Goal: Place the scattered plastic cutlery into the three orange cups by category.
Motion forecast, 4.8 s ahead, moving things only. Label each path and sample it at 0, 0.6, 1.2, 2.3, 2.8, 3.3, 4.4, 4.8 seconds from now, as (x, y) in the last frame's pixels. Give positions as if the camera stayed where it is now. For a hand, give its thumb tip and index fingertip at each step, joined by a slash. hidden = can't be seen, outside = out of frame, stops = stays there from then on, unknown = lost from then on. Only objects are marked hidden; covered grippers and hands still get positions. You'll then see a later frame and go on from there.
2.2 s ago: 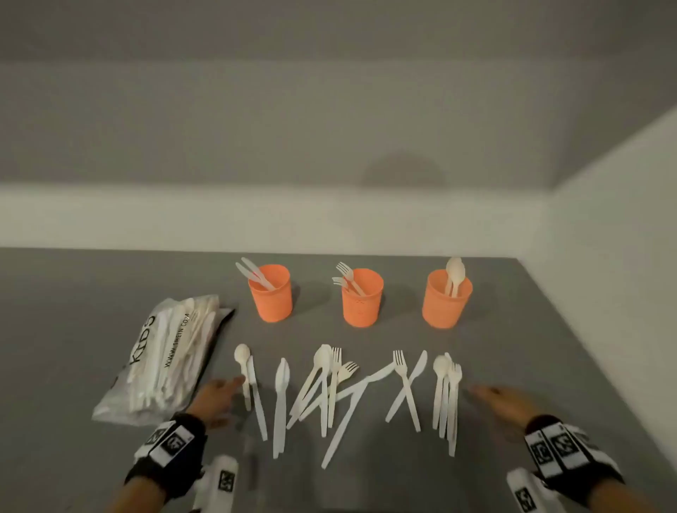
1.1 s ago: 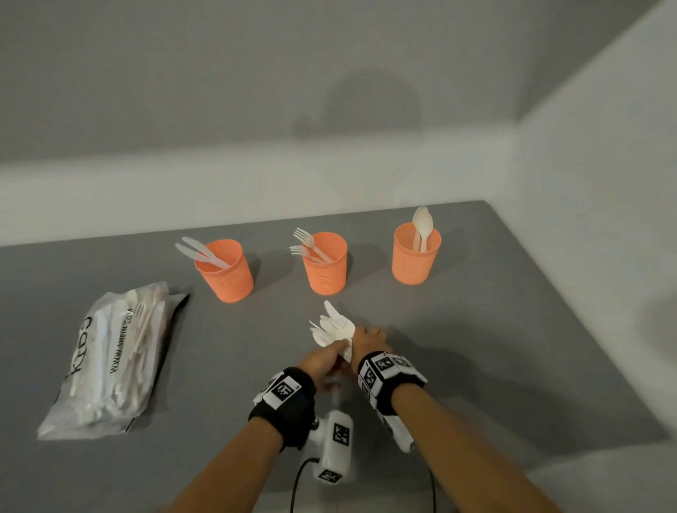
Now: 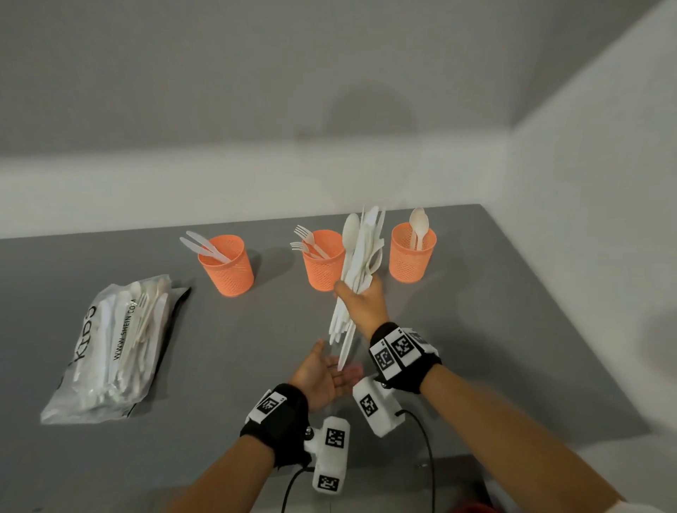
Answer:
bundle of white plastic cutlery: (358, 277) (357, 278) (356, 286) (356, 325) (360, 316) (359, 314) (365, 312) (358, 315)
bunch of white plastic knives: hidden hidden hidden hidden (344, 279) (330, 265) (289, 284) (312, 271)
left hand: (321, 338)/(352, 359) (337, 324)/(350, 326) (345, 316)/(364, 311) (328, 302)/(329, 308) (367, 290)/(354, 283) (340, 265)/(330, 258) (305, 263)/(305, 275) (337, 273)/(330, 275)
right hand: (335, 284)/(342, 274) (331, 293)/(339, 278) (332, 302)/(347, 288) (332, 330)/(337, 314) (344, 332)/(341, 318) (343, 334)/(342, 317) (345, 320)/(345, 324) (334, 323)/(336, 320)

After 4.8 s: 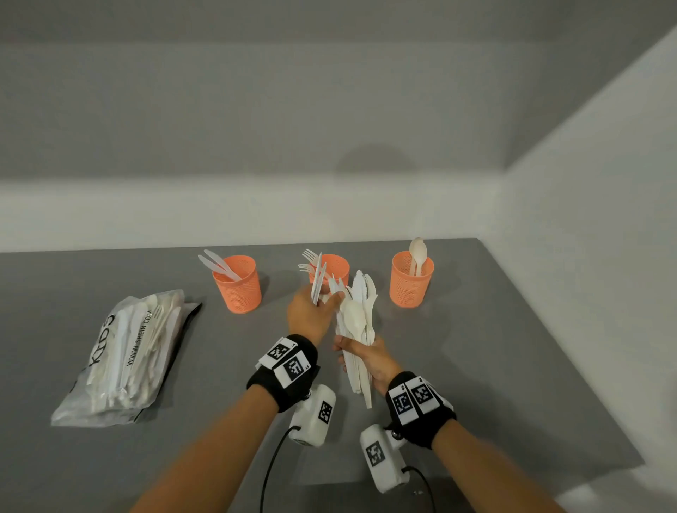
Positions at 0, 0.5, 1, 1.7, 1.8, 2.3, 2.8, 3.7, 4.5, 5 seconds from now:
bundle of white plastic cutlery: (358, 330) (359, 328) (365, 328) (356, 329) (355, 329) (347, 320) (351, 311) (353, 304) (342, 332) (347, 335)
bunch of white plastic knives: (317, 288) (319, 294) (299, 310) (312, 272) (312, 271) (313, 296) (231, 261) (237, 246) (238, 260) (238, 260)
left hand: (340, 290)/(334, 292) (333, 296)/(332, 303) (308, 290)/(311, 301) (325, 282)/(318, 292) (322, 278)/(317, 290) (328, 299)/(329, 313) (245, 241)/(246, 264) (247, 232)/(240, 228) (314, 303)/(301, 309) (311, 295)/(317, 296)
right hand: (335, 337)/(338, 334) (340, 325)/(338, 326) (349, 333)/(345, 326) (338, 332)/(332, 333) (339, 330)/(333, 333) (327, 322)/(321, 324) (333, 316)/(325, 308) (335, 306)/(323, 300) (321, 334)/(319, 343) (332, 332)/(325, 334)

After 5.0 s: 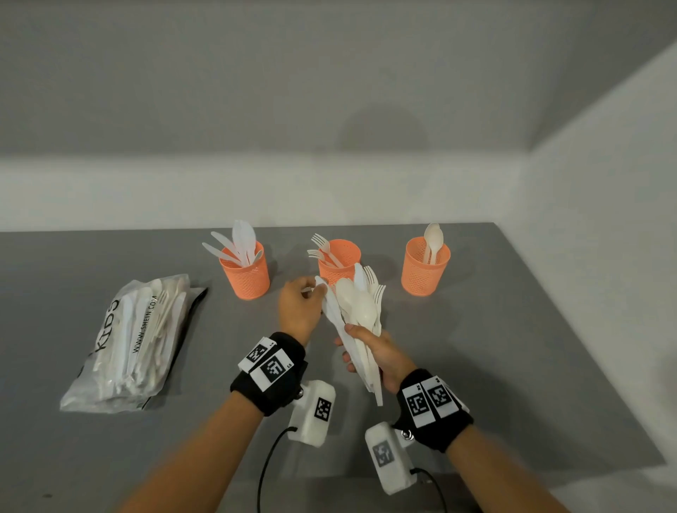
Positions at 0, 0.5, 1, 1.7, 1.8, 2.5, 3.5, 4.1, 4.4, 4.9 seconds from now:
bundle of white plastic cutlery: (360, 328) (362, 326) (371, 328) (378, 332) (379, 330) (381, 323) (388, 301) (411, 290) (423, 286) (398, 279)
bunch of white plastic knives: hidden (331, 304) (334, 264) (335, 261) (336, 261) (339, 259) (356, 241) (314, 254) (298, 173) (206, 174)
left hand: (322, 285)/(328, 286) (334, 303)/(335, 308) (359, 276)/(355, 274) (351, 259)/(349, 271) (351, 253)/(345, 259) (357, 253)/(346, 255) (362, 229)/(370, 252) (328, 222)/(327, 246) (310, 155)/(309, 186) (211, 155)/(217, 186)
right hand: (344, 324)/(337, 326) (347, 325)/(344, 325) (351, 339)/(350, 336) (360, 322)/(352, 328) (360, 322)/(352, 328) (367, 297)/(355, 312) (388, 268)/(367, 277) (413, 262)/(396, 273) (425, 259)/(409, 270) (399, 255)/(383, 267)

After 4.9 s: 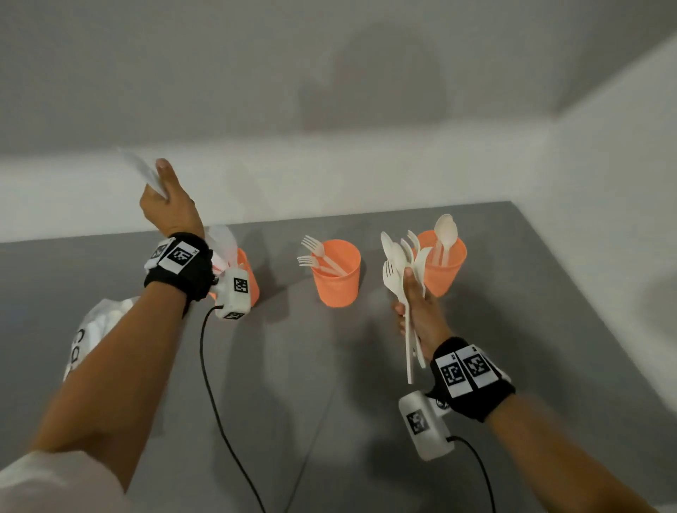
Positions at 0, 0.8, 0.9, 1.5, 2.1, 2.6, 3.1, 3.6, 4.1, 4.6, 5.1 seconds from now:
bundle of white plastic cutlery: (407, 294) (378, 306) (371, 310) (365, 336) (359, 333) (376, 310) (378, 303) (385, 300) (386, 295) (434, 275) (483, 195)
bunch of white plastic knives: (153, 182) (232, 249) stops
bunch of white plastic forks: hidden hidden hidden hidden hidden (299, 292) (335, 274) (340, 279) (355, 255) (315, 273) (304, 205)
left hand: (160, 154)/(174, 194) (276, 258)/(272, 253) (339, 302)/(324, 286) (373, 320)/(376, 331) (347, 312)/(354, 343) (332, 282)/(337, 285) (347, 275)/(353, 274) (374, 269)/(372, 284) (374, 247)/(377, 253) (323, 245)/(330, 258) (323, 183)/(320, 196)
right hand: (408, 265)/(389, 279) (376, 278)/(355, 295) (369, 280)/(347, 307) (334, 347)/(336, 348) (342, 327)/(328, 344) (356, 314)/(363, 326) (365, 310)/(357, 301) (371, 310)/(368, 293) (370, 308)/(369, 306) (402, 295)/(416, 293) (464, 188)/(471, 202)

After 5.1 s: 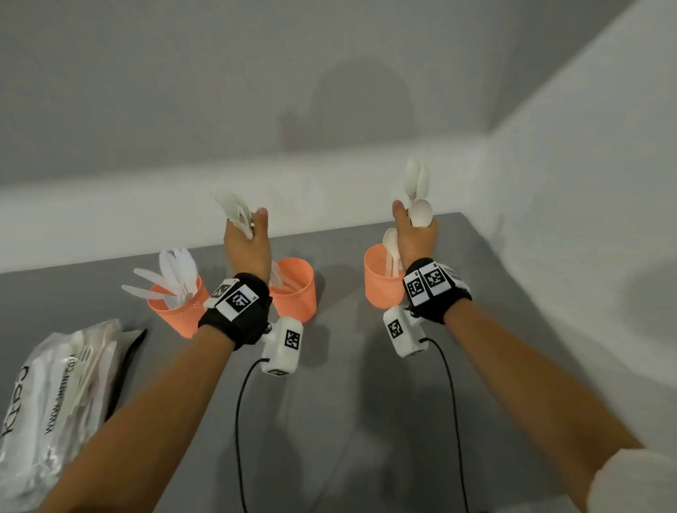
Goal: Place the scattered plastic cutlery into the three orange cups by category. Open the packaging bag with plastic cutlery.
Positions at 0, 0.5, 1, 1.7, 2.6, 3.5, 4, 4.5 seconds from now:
bundle of white plastic cutlery: (416, 209) (396, 236) (376, 251) (383, 257) stops
bunch of white plastic forks: (246, 227) (281, 246) (297, 262) (286, 274) stops
SHEIN plastic bag of cutlery: (58, 407) (58, 407) (58, 407) (58, 407) hidden hidden hidden (320, 406)
left hand: (262, 206)/(261, 218) (293, 241)/(281, 230) (289, 241)/(291, 234) unknown
right hand: (397, 205)/(402, 217) (380, 230)/(386, 238) (380, 229)/(376, 215) unknown

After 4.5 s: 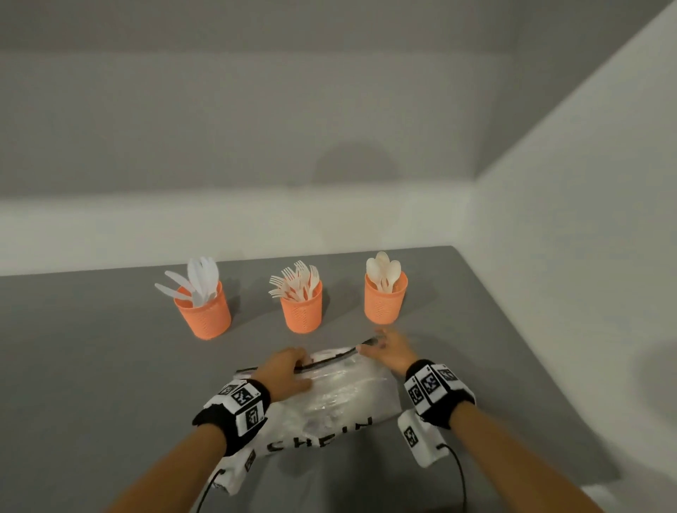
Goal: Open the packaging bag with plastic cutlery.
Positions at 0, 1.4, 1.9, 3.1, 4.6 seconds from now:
SHEIN plastic bag of cutlery: (323, 400) (313, 353) (309, 343) (307, 370) (323, 381)
left hand: (311, 382)/(306, 367) (348, 263)/(345, 258) (219, 268)/(222, 268) (304, 303)/(289, 276) (303, 395)/(299, 401)
right hand: (357, 347)/(367, 332) (380, 259)/(373, 255) (390, 261)/(383, 249) (363, 294)/(366, 308) (381, 334)/(370, 331)

